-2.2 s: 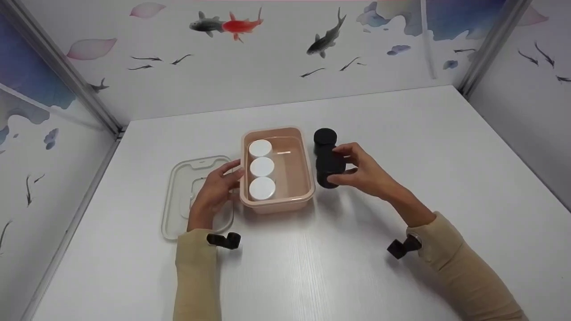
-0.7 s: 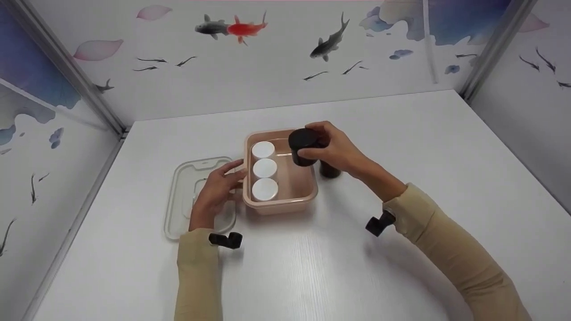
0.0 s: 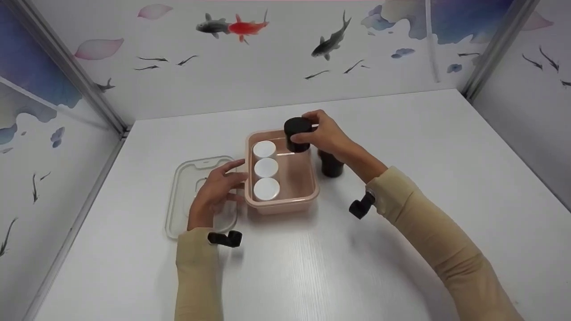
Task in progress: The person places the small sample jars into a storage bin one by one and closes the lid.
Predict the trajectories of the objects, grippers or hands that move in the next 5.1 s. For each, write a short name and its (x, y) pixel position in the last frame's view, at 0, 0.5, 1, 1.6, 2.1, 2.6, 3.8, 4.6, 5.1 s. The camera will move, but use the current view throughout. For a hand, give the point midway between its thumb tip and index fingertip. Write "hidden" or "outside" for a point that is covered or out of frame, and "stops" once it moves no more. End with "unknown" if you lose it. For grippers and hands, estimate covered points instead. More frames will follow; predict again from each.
small black jar: (298, 134) (291, 132) (286, 135) (285, 144) (285, 152) stops
right hand: (302, 129) (293, 128) (291, 133) (290, 141) (291, 149) (288, 149) (313, 147) (338, 147) (338, 156)

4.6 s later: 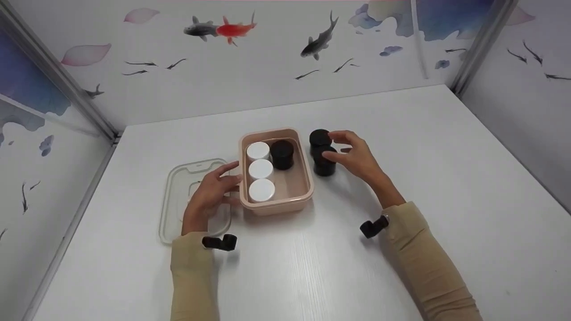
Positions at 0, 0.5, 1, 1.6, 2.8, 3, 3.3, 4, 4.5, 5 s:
small black jar: (324, 161) (325, 161) (326, 160) (327, 155) (307, 151) (300, 150) (286, 155) (281, 153) (281, 160) (281, 164)
right hand: (329, 146) (330, 155) (330, 157) (329, 150) (311, 147) (305, 147) (290, 150) (283, 151) (285, 157) (285, 164)

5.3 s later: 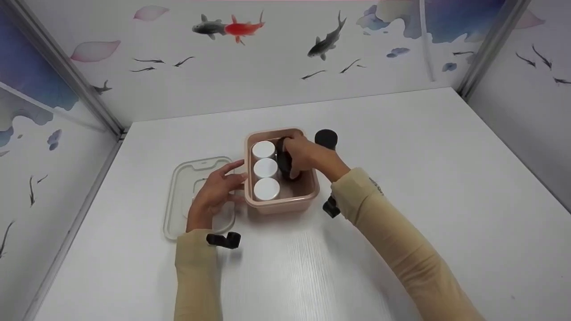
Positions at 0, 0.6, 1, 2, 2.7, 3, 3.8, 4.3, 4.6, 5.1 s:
small black jar: (326, 140) (326, 140) (326, 140) (326, 140) (325, 142) (323, 139) (311, 132) (295, 149) (292, 160) (293, 175)
right hand: (292, 165) (293, 166) (292, 158) (326, 131) (328, 139) (327, 136) (312, 128) (296, 146) (293, 159) (295, 174)

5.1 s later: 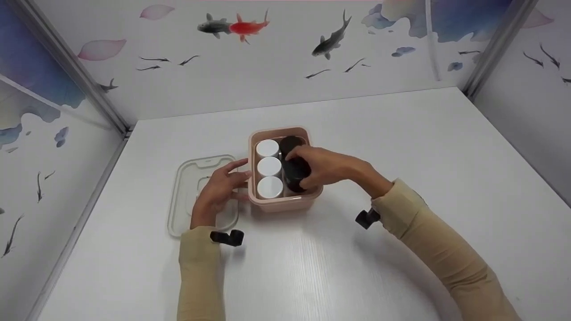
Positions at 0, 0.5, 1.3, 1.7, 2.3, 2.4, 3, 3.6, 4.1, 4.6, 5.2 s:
white plastic bin lid: (203, 196) (203, 196) (203, 196) (203, 196) (203, 197) (201, 197) (199, 195) (213, 190) (234, 181) (261, 163) (281, 155)
left hand: (255, 166) (256, 166) (230, 168) (192, 178) (173, 203) (173, 203) (178, 191) (219, 185) (227, 178) (230, 166) (253, 154)
right hand: (299, 173) (299, 185) (269, 172) (239, 179) (232, 203) (232, 203) (221, 198) (216, 165) (248, 161) (289, 140) (317, 132)

